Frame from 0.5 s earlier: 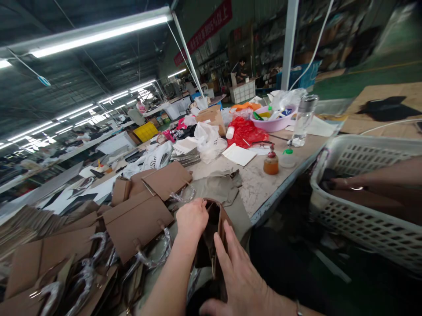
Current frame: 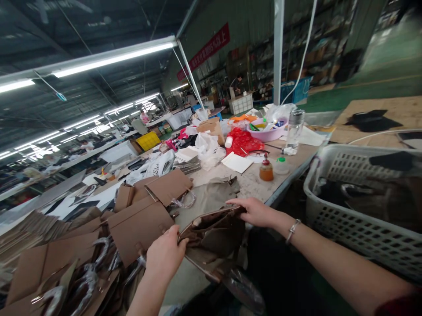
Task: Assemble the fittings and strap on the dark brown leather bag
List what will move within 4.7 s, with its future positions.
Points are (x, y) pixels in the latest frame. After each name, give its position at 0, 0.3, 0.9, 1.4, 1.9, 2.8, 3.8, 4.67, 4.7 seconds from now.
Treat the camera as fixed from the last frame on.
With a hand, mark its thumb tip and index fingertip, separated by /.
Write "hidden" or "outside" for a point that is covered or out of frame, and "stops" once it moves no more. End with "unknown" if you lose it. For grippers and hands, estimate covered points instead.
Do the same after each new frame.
left hand: (182, 236)/(180, 229) (203, 229)/(206, 224) (202, 226)/(204, 232) (202, 222)/(201, 228) (200, 220)/(199, 226) (193, 216)/(194, 220) (194, 228)/(196, 222) (197, 220)/(193, 217) (198, 222)/(192, 215)
right hand: (242, 215)/(226, 203) (235, 220)/(219, 207) (225, 216)/(213, 218) (218, 215)/(218, 218) (219, 215)/(211, 201) (215, 211)/(216, 214) (212, 213)/(219, 217) (204, 213)/(207, 215) (204, 213)/(207, 215)

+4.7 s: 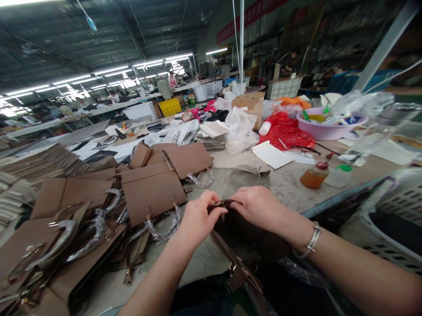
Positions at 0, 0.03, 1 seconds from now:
dark brown leather bag: (245, 248) (245, 248) (247, 261)
left hand: (222, 210)/(218, 204) (222, 212)/(217, 202) (224, 221)/(216, 209)

